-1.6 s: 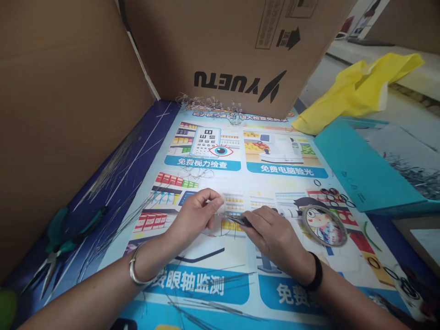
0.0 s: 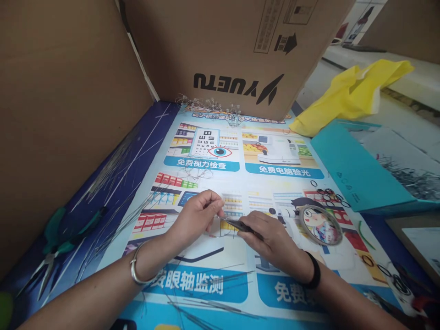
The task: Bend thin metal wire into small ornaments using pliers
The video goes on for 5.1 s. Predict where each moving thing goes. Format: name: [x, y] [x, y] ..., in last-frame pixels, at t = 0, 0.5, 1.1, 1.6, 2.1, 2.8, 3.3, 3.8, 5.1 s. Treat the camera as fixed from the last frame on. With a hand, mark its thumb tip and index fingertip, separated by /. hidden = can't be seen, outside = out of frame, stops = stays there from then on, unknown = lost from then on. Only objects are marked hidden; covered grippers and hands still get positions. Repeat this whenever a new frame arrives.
dark pliers with yellow handles: [242, 226] [249, 221] [251, 215] [253, 216] [253, 213] [254, 211] [246, 215] [246, 212] [239, 218]
thin looped wire ornament: [222, 221] [226, 220] [231, 224] [231, 226] [232, 214] [226, 204] [229, 219] [229, 227] [222, 232]
left hand: [223, 200]/[221, 209] [223, 200]/[222, 209] [232, 212]/[229, 212] [232, 213]/[230, 220] [230, 207]/[229, 214] [223, 199]/[223, 204] [230, 210]/[231, 215] [230, 214]/[233, 212] [224, 204]/[222, 209]
right hand: [240, 232]/[240, 231] [245, 224]/[248, 231] [248, 218]/[245, 225] [249, 218]/[252, 229] [249, 217]/[247, 221] [251, 217]/[249, 216] [246, 220]/[244, 219] [249, 218]/[253, 218] [240, 223]/[245, 223]

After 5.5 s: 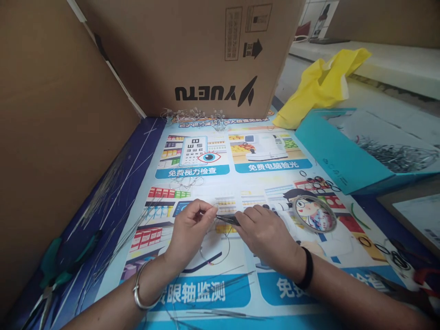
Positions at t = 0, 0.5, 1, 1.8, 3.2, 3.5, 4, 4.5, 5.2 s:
dark pliers with yellow handles: [233, 220] [233, 218] [233, 218] [235, 218] [231, 229] [232, 229] [229, 236] [231, 233] [232, 231]
left hand: [216, 209]/[214, 214] [214, 207]/[214, 212] [214, 206]/[214, 211] [214, 207]/[214, 211] [211, 207]/[210, 209] [211, 208]/[211, 210] [205, 209]/[207, 213] [209, 208]/[209, 211] [215, 210]/[215, 214]
right hand: [235, 224]/[240, 223] [237, 222]/[242, 225] [236, 222]/[239, 221] [238, 220]/[241, 222] [230, 233]/[230, 249] [230, 231]/[230, 248] [225, 244]/[243, 256] [229, 237]/[239, 259] [229, 236]/[232, 251]

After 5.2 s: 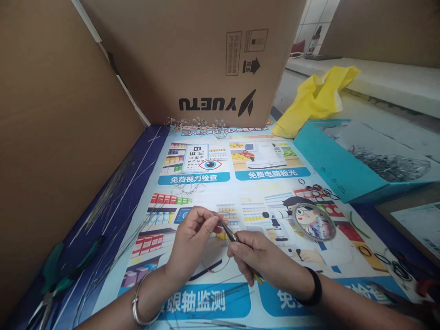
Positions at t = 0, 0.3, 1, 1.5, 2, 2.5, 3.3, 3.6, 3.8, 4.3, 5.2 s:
dark pliers with yellow handles: [232, 237] [234, 241] [234, 241] [240, 233] [242, 226] [242, 228] [242, 232] [240, 235] [242, 230] [242, 230] [239, 233]
thin looped wire ornament: [217, 245] [217, 245] [217, 247] [215, 243] [223, 254] [218, 250] [219, 250] [220, 250] [220, 249] stops
left hand: [215, 216]/[216, 220] [216, 219]/[215, 223] [216, 220]/[215, 224] [212, 213]/[210, 214] [229, 237]/[236, 239] [215, 235]/[219, 237] [216, 236]/[221, 238] [219, 236]/[219, 240] [217, 237]/[223, 238] [223, 233]/[234, 234] [218, 223]/[220, 228]
right hand: [229, 243]/[232, 258] [230, 249]/[239, 258] [234, 252]/[241, 260] [237, 237]/[251, 246] [236, 232]/[240, 238] [239, 232]/[246, 240] [240, 236]/[241, 243] [241, 238]/[239, 244] [240, 234]/[245, 242] [239, 234]/[244, 242] [242, 236]/[245, 234]

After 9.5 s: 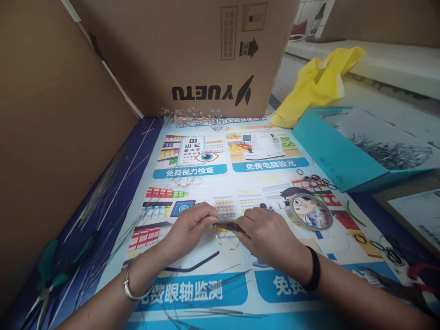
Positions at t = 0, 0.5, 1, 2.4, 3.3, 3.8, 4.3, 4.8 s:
dark pliers with yellow handles: [232, 226] [232, 227] [231, 229] [240, 215] [238, 216] [236, 220] [242, 209] [244, 211]
thin looped wire ornament: [224, 234] [221, 237] [219, 238] [221, 226] [206, 217] [206, 221] [220, 222] [231, 228]
left hand: [215, 217]/[218, 223] [216, 217]/[219, 225] [217, 217]/[218, 227] [211, 209]/[213, 215] [203, 201]/[203, 203] [205, 208]/[206, 212] [210, 210]/[211, 210] [220, 216]/[222, 219]
right hand: [239, 228]/[244, 231] [237, 229]/[241, 230] [237, 233]/[238, 232] [237, 221]/[243, 225] [238, 222]/[240, 224] [231, 226]/[229, 226] [236, 216]/[240, 223] [237, 217]/[243, 225]

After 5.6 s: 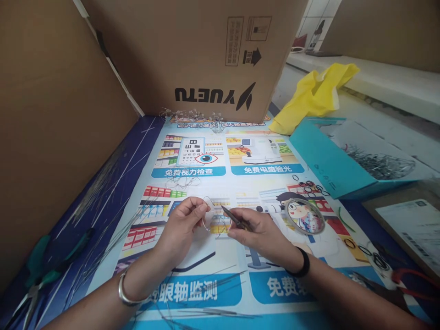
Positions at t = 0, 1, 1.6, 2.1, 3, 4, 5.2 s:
dark pliers with yellow handles: [238, 221] [244, 208] [243, 206] [240, 214] stops
thin looped wire ornament: [212, 215] [223, 224] [225, 223] [225, 227] [227, 228] [227, 229] [224, 231]
left hand: [207, 205]/[207, 209] [214, 211]/[211, 218] [218, 215]/[215, 222] [219, 217]/[216, 223] [220, 217]/[218, 222] [220, 216]/[220, 219] [219, 218]/[212, 217]
right hand: [229, 231]/[224, 221] [237, 217]/[235, 214] [237, 214]/[235, 213] [233, 222]/[235, 224] [237, 222]/[237, 224] [237, 223]/[237, 226] [233, 220]/[233, 223]

